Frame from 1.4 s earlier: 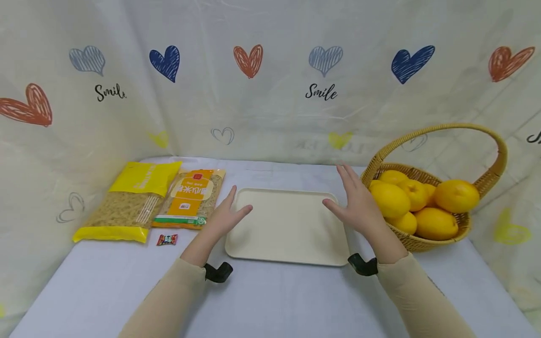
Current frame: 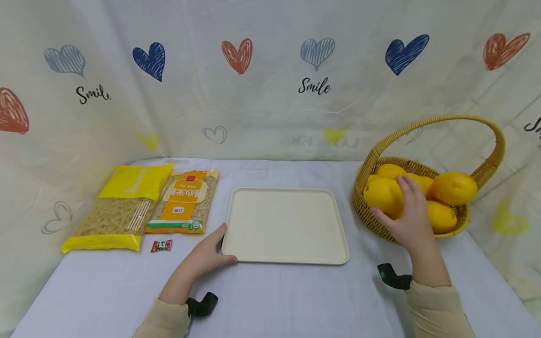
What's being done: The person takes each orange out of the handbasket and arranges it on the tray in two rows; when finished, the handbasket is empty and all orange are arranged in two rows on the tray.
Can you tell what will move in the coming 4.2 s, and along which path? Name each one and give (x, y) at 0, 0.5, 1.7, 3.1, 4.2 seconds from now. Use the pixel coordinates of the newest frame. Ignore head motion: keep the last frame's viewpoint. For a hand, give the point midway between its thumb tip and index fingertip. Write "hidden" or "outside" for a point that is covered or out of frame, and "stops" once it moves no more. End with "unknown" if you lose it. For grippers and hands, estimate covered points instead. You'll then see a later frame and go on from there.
yellow orange: (383, 194) (379, 194) (262, 185) (241, 188) (242, 189)
right hand: (393, 193) (390, 195) (270, 180) (250, 185) (421, 172)

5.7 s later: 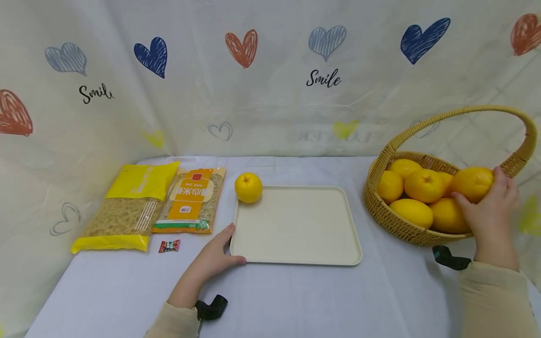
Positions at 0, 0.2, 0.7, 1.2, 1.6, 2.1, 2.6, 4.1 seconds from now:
yellow orange: (471, 184) (471, 185) (468, 184) (397, 181) (372, 182) (358, 186) (353, 187) (343, 195)
right hand: (488, 181) (490, 181) (484, 181) (410, 181) (385, 183) (369, 188) (363, 188) (353, 191)

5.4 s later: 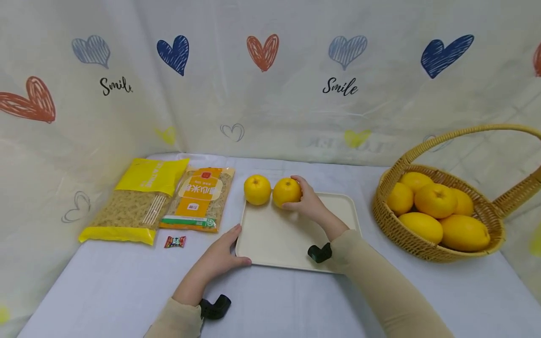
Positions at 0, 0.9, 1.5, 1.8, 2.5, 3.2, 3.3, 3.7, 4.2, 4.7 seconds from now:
yellow orange: (435, 200) (435, 200) (435, 200) (435, 200) (436, 198) (433, 198) (433, 198) (444, 195) (400, 187) (325, 188)
right hand: (293, 190) (294, 186) (341, 187) (412, 188) (447, 192) (445, 192) (445, 192) (455, 193) (412, 185) (334, 182)

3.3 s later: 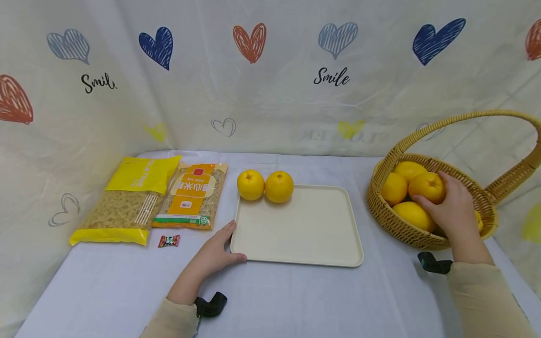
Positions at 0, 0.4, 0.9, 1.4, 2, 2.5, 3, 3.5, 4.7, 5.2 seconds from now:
yellow orange: (426, 188) (436, 185) (392, 179) (318, 181) (308, 188) stops
right hand: (437, 181) (448, 183) (404, 176) (327, 176) (316, 182) (316, 181) (317, 181) (333, 183) (426, 206) (422, 206)

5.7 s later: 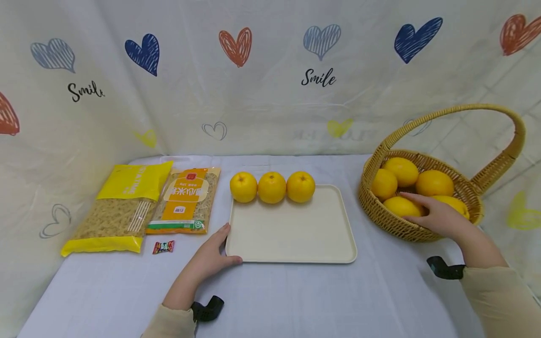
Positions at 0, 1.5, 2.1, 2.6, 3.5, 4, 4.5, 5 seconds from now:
yellow orange: (403, 208) (419, 197) (391, 193) (346, 191) (332, 185) stops
right hand: (408, 205) (431, 192) (401, 190) (357, 187) (344, 178) (340, 181) stops

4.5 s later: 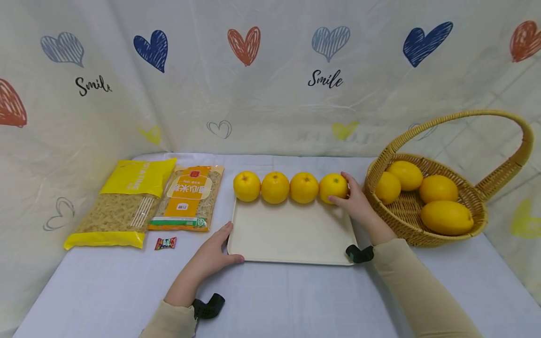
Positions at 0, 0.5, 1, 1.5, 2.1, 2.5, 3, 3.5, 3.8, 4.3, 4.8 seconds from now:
yellow orange: (387, 187) (387, 187) (387, 187) (387, 187) (387, 187) (392, 187) (393, 188) (396, 189) (412, 181) (420, 187) (407, 196)
right hand: (343, 184) (345, 184) (369, 194) (411, 181) (395, 182) (393, 186) (398, 189) (402, 189) (419, 179) (429, 184) (414, 194)

